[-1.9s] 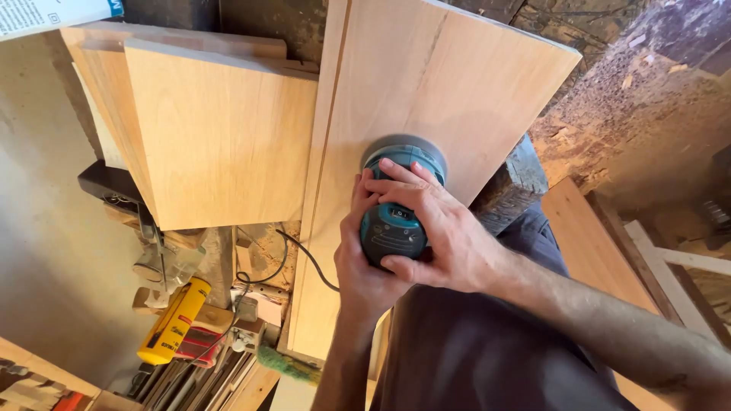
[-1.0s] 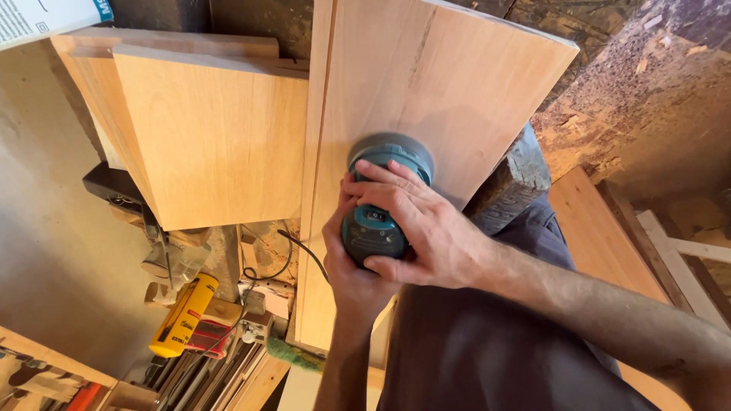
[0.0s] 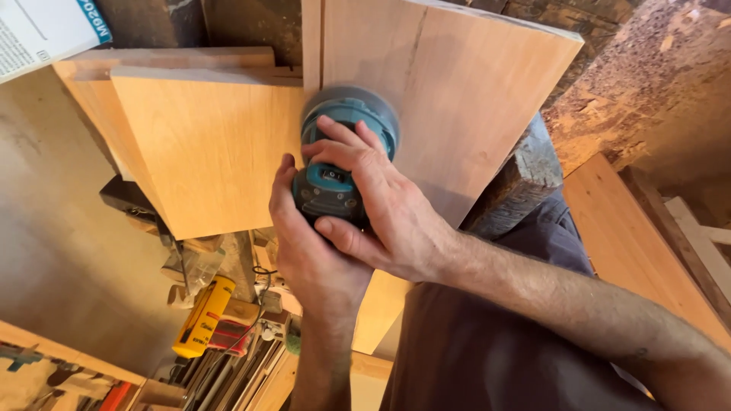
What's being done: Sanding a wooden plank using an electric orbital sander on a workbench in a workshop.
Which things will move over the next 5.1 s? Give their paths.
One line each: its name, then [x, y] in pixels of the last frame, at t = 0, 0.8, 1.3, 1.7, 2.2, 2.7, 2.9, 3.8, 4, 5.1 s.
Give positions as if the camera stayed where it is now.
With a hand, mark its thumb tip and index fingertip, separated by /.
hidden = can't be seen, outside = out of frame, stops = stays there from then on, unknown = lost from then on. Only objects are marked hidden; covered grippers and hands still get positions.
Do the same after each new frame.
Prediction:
teal orbital sander: [343, 158] [350, 143] [344, 137] [337, 137] [334, 121] [336, 101] [338, 84] [337, 45] [340, 29] [358, 28]
left hand: [367, 207]/[299, 184] [368, 185]/[306, 159] [359, 185]/[296, 160] [364, 179]/[304, 151] [364, 174]/[305, 147] [369, 166]/[313, 135] [368, 156]/[314, 126] [357, 142]/[306, 114] [364, 141]/[315, 110] [379, 136]/[338, 105]
right hand: [322, 226]/[314, 157] [335, 209]/[326, 139] [327, 208]/[317, 137] [326, 204]/[319, 133] [323, 198]/[317, 116] [324, 173]/[315, 93] [318, 159]/[316, 75] [311, 118]/[310, 21] [326, 110]/[319, 5] [335, 99]/outside

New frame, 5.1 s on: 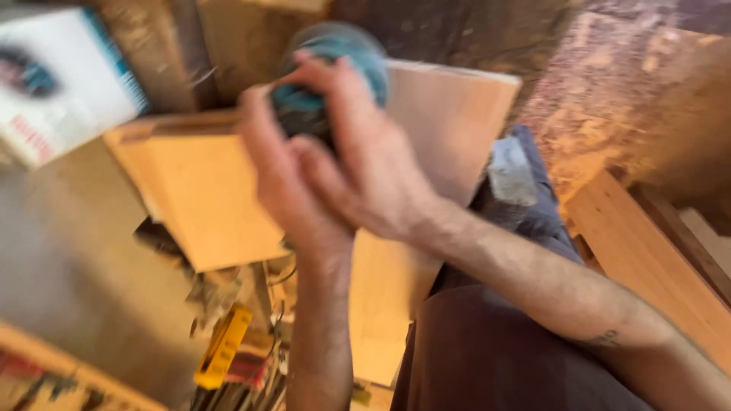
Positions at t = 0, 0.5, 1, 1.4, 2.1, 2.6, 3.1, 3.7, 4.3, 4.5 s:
teal orbital sander: [324, 87] [320, 100] [318, 137] [330, 157] [326, 194] [328, 197] [324, 197] [332, 195] [329, 203] [336, 201]
left hand: [357, 164]/[321, 142] [358, 170]/[325, 147] [364, 184]/[331, 160] [375, 196]/[344, 174] [374, 219]/[345, 198] [379, 223]/[351, 203] [371, 224]/[344, 203] [377, 224]/[354, 203] [377, 226]/[356, 206] [382, 226]/[360, 207]
right hand: [299, 140]/[300, 72] [291, 161]/[291, 97] [295, 191]/[287, 133] [312, 208]/[306, 149] [311, 243]/[302, 193] [312, 250]/[306, 197] [309, 250]/[303, 198] [318, 248]/[314, 196] [311, 258]/[308, 208] [317, 253]/[314, 206]

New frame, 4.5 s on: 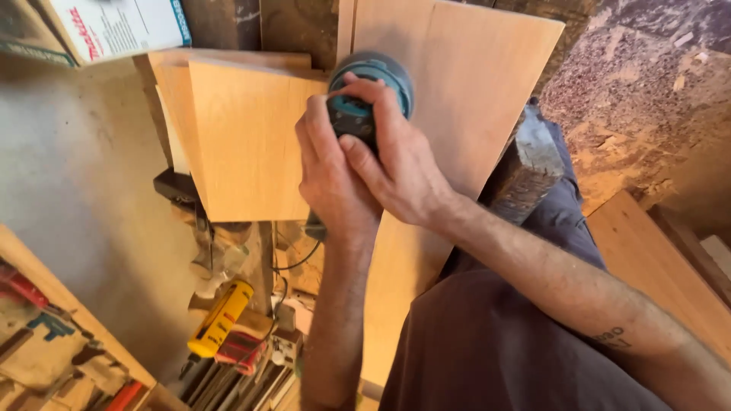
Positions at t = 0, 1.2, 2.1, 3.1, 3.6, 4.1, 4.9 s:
teal orbital sander: [363, 100] [373, 227] [365, 138] [334, 285] [289, 129] [436, 112] [401, 355]
left hand: [403, 142]/[384, 119] [414, 221]/[395, 199] [413, 140]/[367, 112] [365, 294]/[318, 273] [327, 137]/[270, 117] [489, 127]/[432, 75] [431, 359]/[396, 327]
right hand: [341, 143]/[343, 96] [364, 267]/[356, 225] unknown

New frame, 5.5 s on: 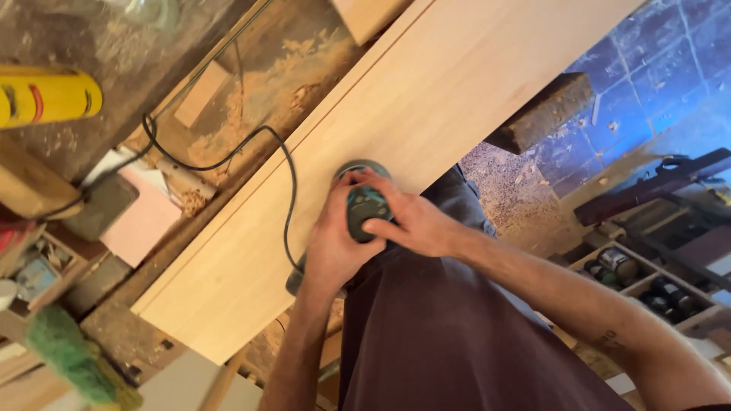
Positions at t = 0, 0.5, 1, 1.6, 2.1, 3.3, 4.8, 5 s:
teal orbital sander: [365, 203] [296, 195] [358, 75] [428, 118] [295, 252] [391, 196] [395, 159] [324, 215]
left hand: [386, 231]/[360, 181] [333, 210]/[277, 186] [400, 86]/[340, 56] [463, 146]/[425, 95] [320, 277]/[295, 234] [405, 231]/[393, 184] [431, 187]/[388, 144] [355, 239]/[314, 207]
right hand: [359, 227]/[353, 174] [287, 219]/[271, 179] [364, 77]/[344, 47] [446, 122]/[434, 92] [302, 275]/[291, 234] outside/[560, 1] unknown

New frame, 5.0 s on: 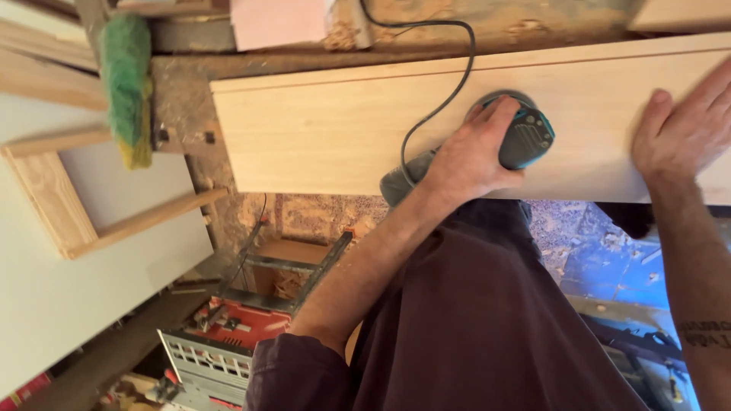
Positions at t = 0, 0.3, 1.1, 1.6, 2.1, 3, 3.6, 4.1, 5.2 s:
teal orbital sander: [516, 130] [384, 125] [187, 122] [194, 165] [236, 220] [395, 199] [285, 135] [283, 114] [467, 102]
long grooved wooden plank: [514, 126] [514, 126] [514, 126] [514, 126] [514, 126] [538, 92] [534, 123] [508, 113] [489, 129]
left hand: [518, 174]/[519, 116] [398, 161]/[379, 109] [202, 124]/[172, 105] [213, 180]/[176, 152] [249, 236]/[225, 211] [403, 234]/[398, 182] [291, 167]/[275, 121] [289, 142]/[257, 97] [464, 142]/[450, 73]
right hand: [642, 89]/[715, 58] [507, 97]/[565, 56] [389, 128]/[419, 90] [395, 132]/[426, 96] [455, 177]/[497, 140] [491, 213]/[529, 209] [398, 188]/[394, 188] [487, 191]/[466, 195] [675, 206]/[634, 229]

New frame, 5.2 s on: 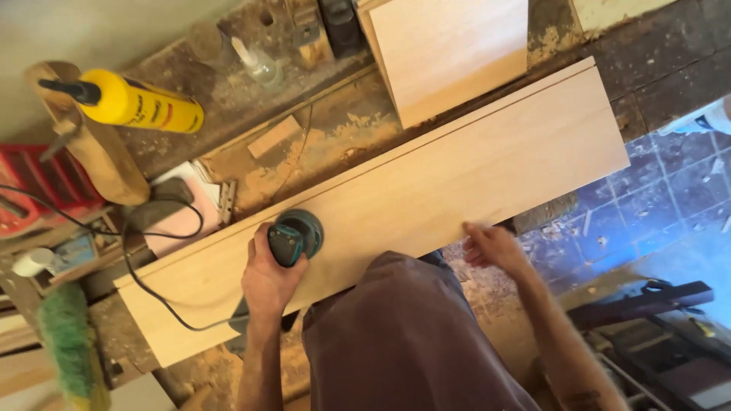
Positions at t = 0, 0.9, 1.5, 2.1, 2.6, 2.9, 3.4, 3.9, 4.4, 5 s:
teal orbital sander: [291, 237] [278, 284] [225, 281] [233, 285] [310, 282] [330, 252] [350, 193] [332, 264] [324, 194] [372, 261]
short grooved wooden panel: [455, 51] [466, 46] [471, 182] [408, 218] [404, 222] [395, 227] [401, 226] [400, 226] [397, 224] [390, 225]
left hand: [305, 261]/[270, 228] [296, 306]/[258, 282] [238, 295]/[205, 279] [243, 302]/[212, 275] [333, 305]/[299, 270] [339, 277]/[313, 240] [368, 208]/[331, 172] [347, 289]/[318, 254] [336, 209]/[304, 178] [384, 294]/[366, 252]
right hand: [472, 221]/[468, 246] [432, 58]/[424, 9] [423, 242]/[416, 235] [374, 279]/[383, 253] [407, 223]/[416, 197] [427, 215]/[428, 192] [431, 210]/[430, 187] [423, 208]/[421, 186] [438, 209]/[432, 188] [445, 211]/[437, 182]

